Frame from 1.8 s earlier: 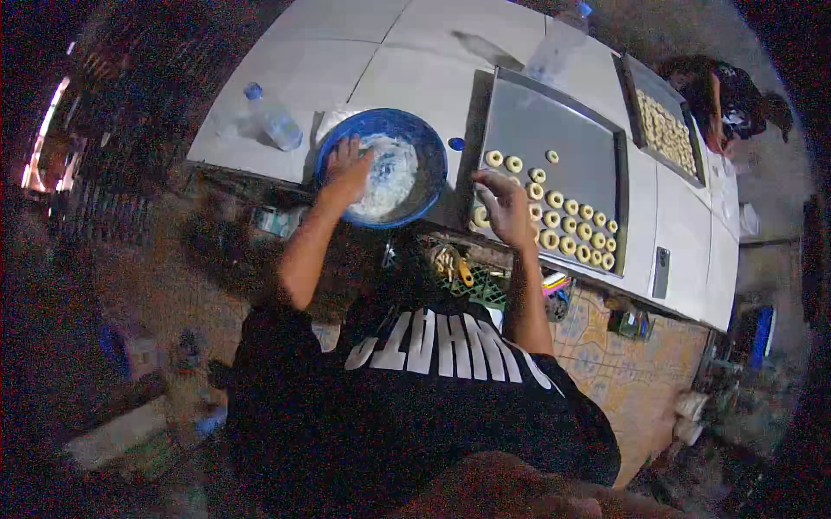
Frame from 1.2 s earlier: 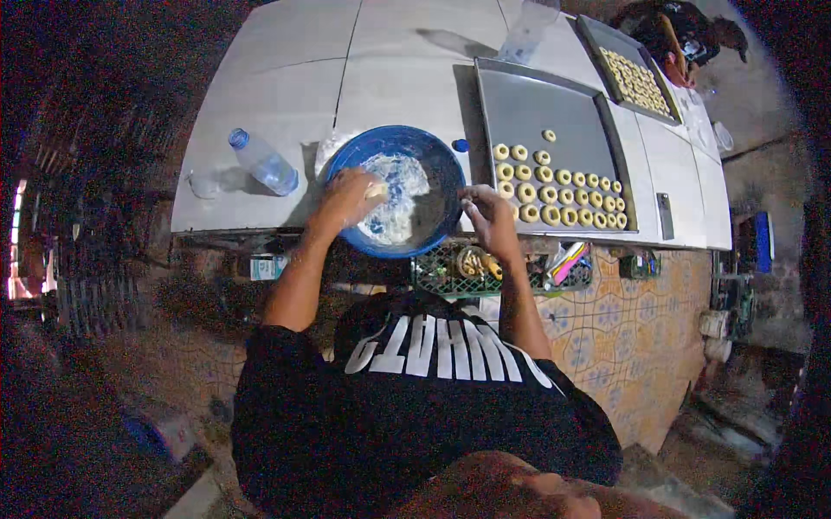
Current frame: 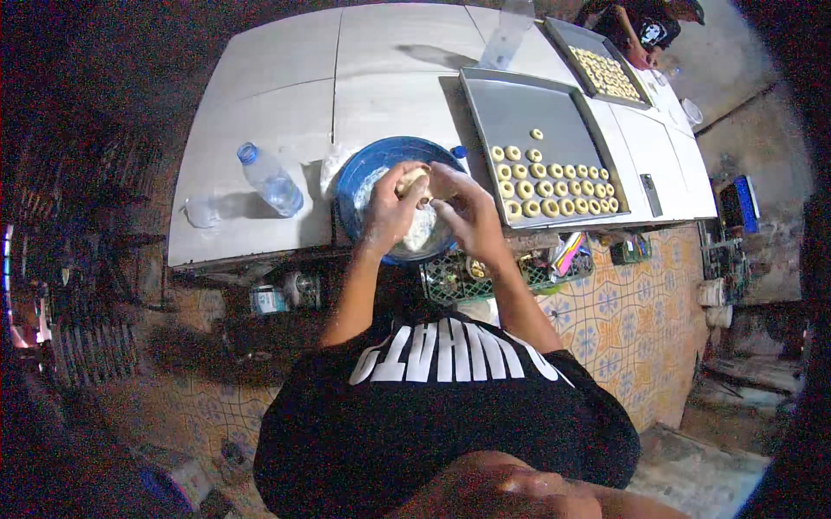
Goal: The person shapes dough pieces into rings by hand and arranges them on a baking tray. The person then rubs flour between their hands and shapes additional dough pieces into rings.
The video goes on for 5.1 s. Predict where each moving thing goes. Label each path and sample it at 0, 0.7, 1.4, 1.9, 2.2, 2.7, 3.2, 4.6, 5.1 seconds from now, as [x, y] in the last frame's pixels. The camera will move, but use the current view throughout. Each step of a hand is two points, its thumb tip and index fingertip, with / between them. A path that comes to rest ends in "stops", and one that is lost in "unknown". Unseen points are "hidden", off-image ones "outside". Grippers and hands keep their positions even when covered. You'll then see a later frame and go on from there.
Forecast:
large pale dough lump: [412, 182] [397, 177] [395, 181] [400, 192] [392, 192] [396, 192] [393, 193] [419, 232] hidden
small pale dough piece: hidden hidden hidden hidden hidden [424, 182] [418, 190] [453, 190] [431, 184]
left hand: [425, 179]/[424, 172] [415, 172]/[413, 164] [411, 175]/[408, 176] [417, 188]/[417, 182] [410, 186]/[411, 183] [414, 188]/[414, 191] [413, 191]/[413, 197] [435, 203]/[437, 180] [424, 189]/[425, 177]
right hand: [440, 200]/[439, 169] [429, 197]/[423, 166] [419, 199]/[413, 171] [438, 181]/[424, 188] [419, 204]/[414, 173] [421, 193]/[419, 181] [419, 200]/[415, 182] [457, 184]/[445, 187] [434, 193]/[433, 184]

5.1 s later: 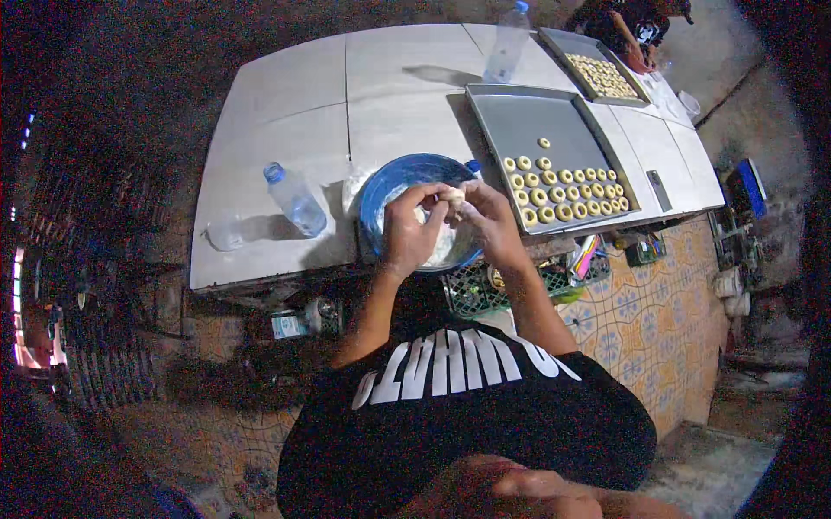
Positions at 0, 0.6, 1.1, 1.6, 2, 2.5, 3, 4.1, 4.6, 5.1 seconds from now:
small pale dough piece: [452, 196] [452, 195] [435, 207] [449, 216] [467, 212] [495, 196] [514, 190] hidden hidden hidden
left hand: [445, 201]/[446, 190] [435, 206]/[439, 189] [431, 208]/[426, 197] [432, 213]/[435, 203] [461, 223]/[460, 197] [489, 184]/[488, 186] [519, 208]/[514, 182] [461, 187]/[476, 154] [371, 134]/[413, 85] [409, 185]/[449, 106]
right hand: [455, 205]/[453, 197] [453, 197]/[446, 185] [444, 220]/[437, 189] [447, 229]/[437, 216] [467, 220]/[461, 209] [490, 212]/[478, 192] [521, 191]/[501, 200] [487, 194]/[495, 139] [442, 210]/[422, 100] [472, 202]/[473, 121]

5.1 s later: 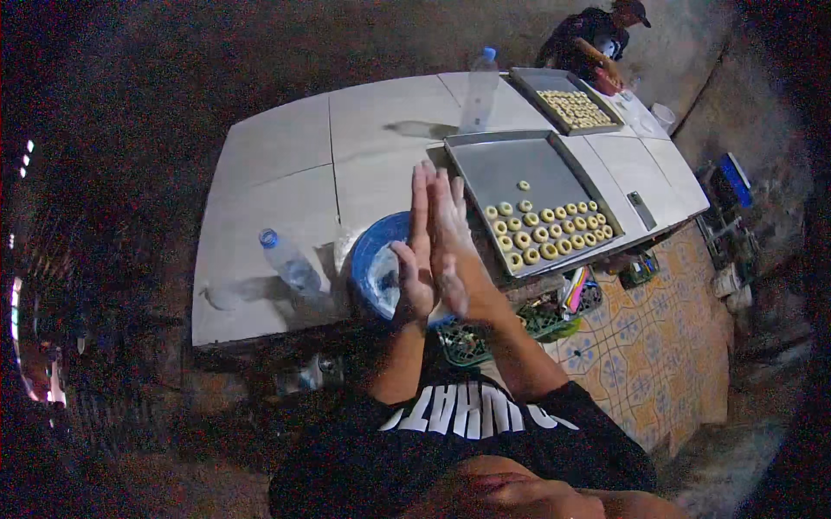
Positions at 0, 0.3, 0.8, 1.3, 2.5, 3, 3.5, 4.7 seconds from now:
right hand: [447, 260]/[445, 180] [474, 263]/[490, 161] [470, 218]/[479, 147] [474, 219]/[475, 142] [413, 256]/[441, 169] [414, 286]/[412, 186] [455, 244]/[430, 170] [527, 231]/[490, 190]

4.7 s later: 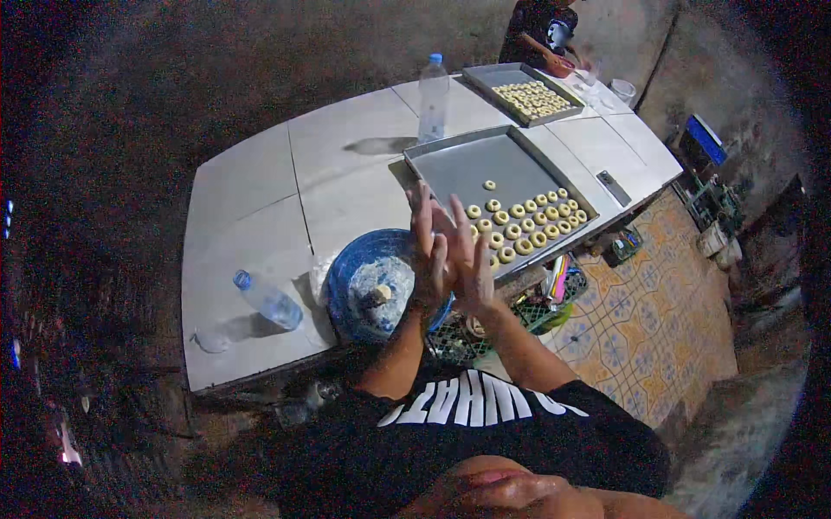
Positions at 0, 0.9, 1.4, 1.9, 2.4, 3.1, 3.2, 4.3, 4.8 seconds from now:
left hand: [446, 239]/[423, 190] [465, 249]/[444, 195] [459, 276]/[446, 216] unknown
right hand: [491, 233]/[451, 198] [501, 275]/[479, 206] [515, 287]/[491, 196] [513, 292]/[473, 202] [468, 298]/[453, 202] [430, 323]/[407, 235] [419, 346]/[394, 247] [430, 271]/[407, 203] [426, 285]/[415, 211]

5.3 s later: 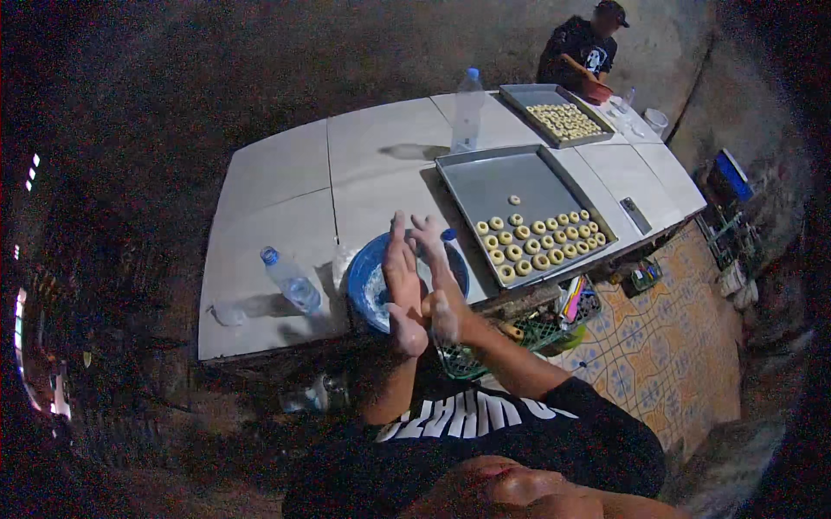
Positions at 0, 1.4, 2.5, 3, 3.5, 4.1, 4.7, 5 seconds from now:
left hand: [389, 311]/[393, 226] [361, 300]/[364, 223] [383, 286]/[398, 208] [379, 279]/[381, 213] [382, 266]/[392, 216] [348, 290]/[359, 212] [329, 284]/[337, 202] [373, 296]/[363, 205]
right hand: [435, 305]/[417, 229] [408, 300]/[384, 232] [444, 297]/[440, 230] [421, 330]/[408, 244] [385, 298]/[389, 227] [400, 270]/[390, 206] [390, 290]/[371, 224] [417, 257]/[404, 193]

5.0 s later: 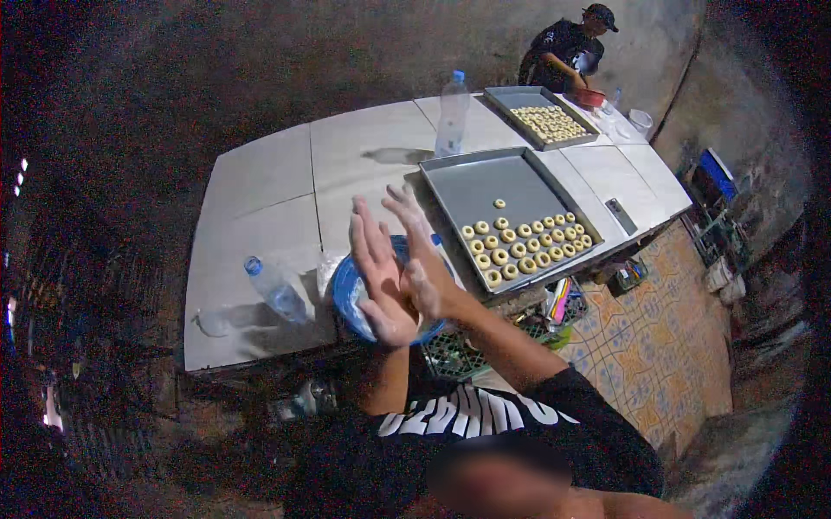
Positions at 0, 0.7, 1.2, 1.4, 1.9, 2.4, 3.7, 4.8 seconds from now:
left hand: [361, 308]/[349, 212] [372, 297]/[352, 222] [372, 300]/[382, 214] [320, 317]/[331, 216] [335, 272]/[346, 204] [344, 274]/[348, 218] [393, 272]/[410, 228] [384, 272]/[387, 224]
right hand: [405, 266]/[390, 200] [394, 306]/[373, 217] [425, 285]/[402, 190] [398, 344]/[369, 259] [400, 306]/[375, 236] [387, 318]/[363, 239] [436, 269]/[432, 215] [426, 298]/[411, 231]

